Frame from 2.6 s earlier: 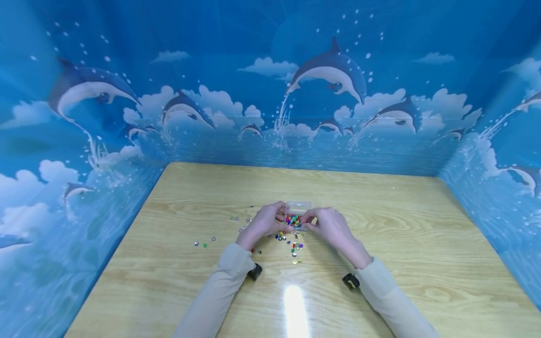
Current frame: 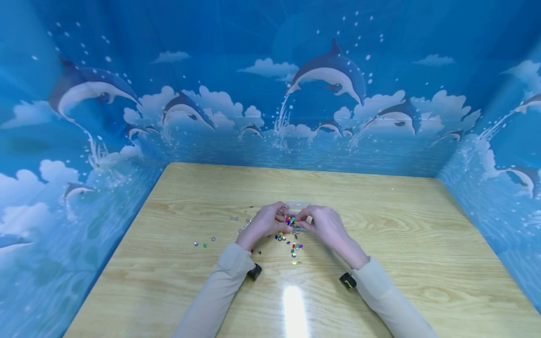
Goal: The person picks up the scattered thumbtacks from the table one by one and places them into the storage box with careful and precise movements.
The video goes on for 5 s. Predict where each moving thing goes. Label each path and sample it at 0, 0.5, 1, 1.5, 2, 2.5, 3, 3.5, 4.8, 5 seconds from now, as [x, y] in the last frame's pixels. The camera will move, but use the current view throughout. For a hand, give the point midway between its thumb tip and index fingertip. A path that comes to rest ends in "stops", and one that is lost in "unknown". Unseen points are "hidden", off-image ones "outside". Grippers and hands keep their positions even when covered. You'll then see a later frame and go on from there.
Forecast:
blue thumbtack: [301, 246] [300, 246] [300, 245] [303, 245] [295, 216] hidden hidden hidden hidden hidden
shiny silver thumbtack: [298, 249] [298, 249] [298, 249] [298, 249] [298, 249] [298, 249] [299, 248] [295, 220] hidden hidden
right hand: [297, 224] [298, 245] [299, 247] [303, 247] [297, 220] [297, 237] [300, 250] [295, 222] [300, 219] [300, 220]

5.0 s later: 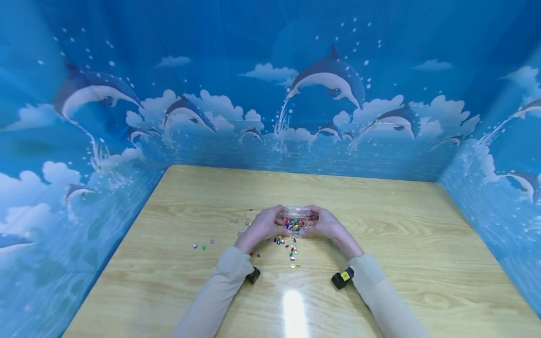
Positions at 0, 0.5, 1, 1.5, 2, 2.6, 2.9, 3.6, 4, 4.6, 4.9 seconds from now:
silver thumbtack: [195, 246] [195, 246] [196, 245] [198, 244] [228, 213] [289, 215] [291, 219] hidden hidden hidden hidden
dark thumbtack: [251, 209] [251, 209] [251, 209] [251, 209] [251, 209] [251, 209] [251, 209] [253, 210] [255, 211] [286, 210] [291, 212]
left hand: [289, 223] [255, 213] [199, 245] [199, 248] [226, 219] [286, 218] [289, 220] [252, 206] [253, 211] [284, 212] [289, 212]

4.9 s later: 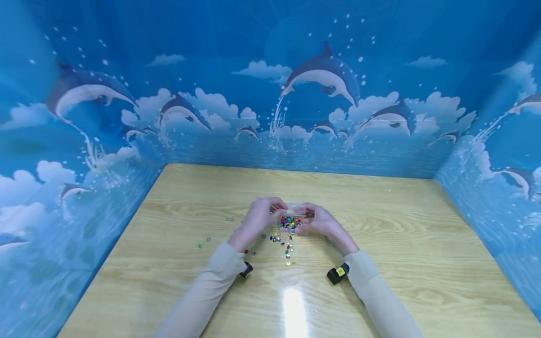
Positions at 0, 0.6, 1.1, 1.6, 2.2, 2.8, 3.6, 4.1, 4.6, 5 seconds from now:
pale metallic thumbtack: [232, 220] [232, 220] [231, 218] [273, 208] [283, 214] hidden hidden hidden hidden hidden
pale metallic thumbtack: [227, 219] hidden hidden hidden hidden hidden [233, 215] [266, 212] [281, 215] hidden
left hand: [284, 210] [231, 211] [229, 217] [270, 211] [281, 215] [236, 212] [232, 214] [264, 214] [280, 216] [244, 211]

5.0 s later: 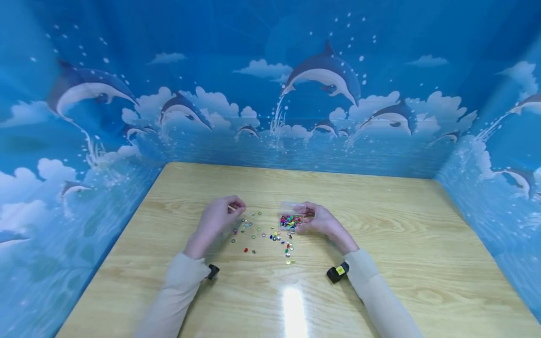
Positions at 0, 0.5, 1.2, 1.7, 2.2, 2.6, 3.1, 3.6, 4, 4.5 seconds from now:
green thumbtack: hidden hidden [205, 242] [225, 234] [264, 217] [283, 215] hidden hidden hidden hidden
silver thumbtack: [208, 238] [208, 238] [208, 238] [226, 233] [265, 217] [283, 215] hidden hidden hidden hidden
left hand: [244, 210] [208, 236] [204, 243] [223, 234] [263, 219] [282, 216] [242, 214] [226, 233] [226, 231] [234, 221]

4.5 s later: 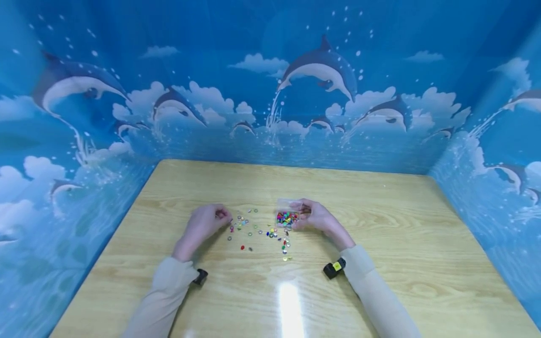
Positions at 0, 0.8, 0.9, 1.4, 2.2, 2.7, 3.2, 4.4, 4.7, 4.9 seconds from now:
small metallic thumbtack: [232, 220] [281, 213] hidden hidden hidden hidden hidden hidden hidden hidden
silver thumbtack: [239, 217] [239, 217] [239, 217] [239, 217] [238, 211] [251, 208] [279, 212] hidden hidden hidden
left hand: [230, 219] [278, 211] [273, 208] [237, 203] [237, 209] [249, 209] [276, 214] [239, 217] [236, 212] [237, 210]

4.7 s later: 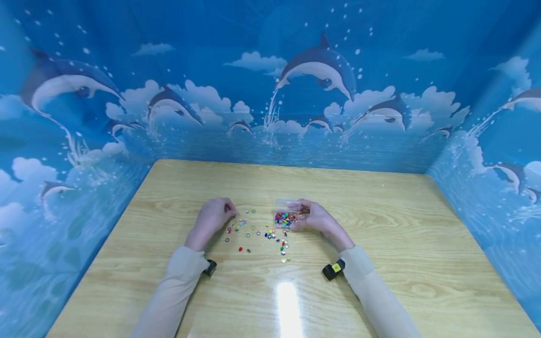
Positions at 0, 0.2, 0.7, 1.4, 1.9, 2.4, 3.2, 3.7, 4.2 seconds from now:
white metallic thumbtack: [236, 213] [236, 211] [255, 211] [273, 213] hidden hidden hidden hidden hidden
pale metallic thumbtack: [241, 222] [241, 222] [241, 222] [241, 222] [241, 222] [237, 222] [251, 212] [279, 213] hidden
left hand: [234, 213] [234, 211] [253, 211] [272, 216] [239, 215] [235, 222] [250, 214] [276, 216] [253, 211]

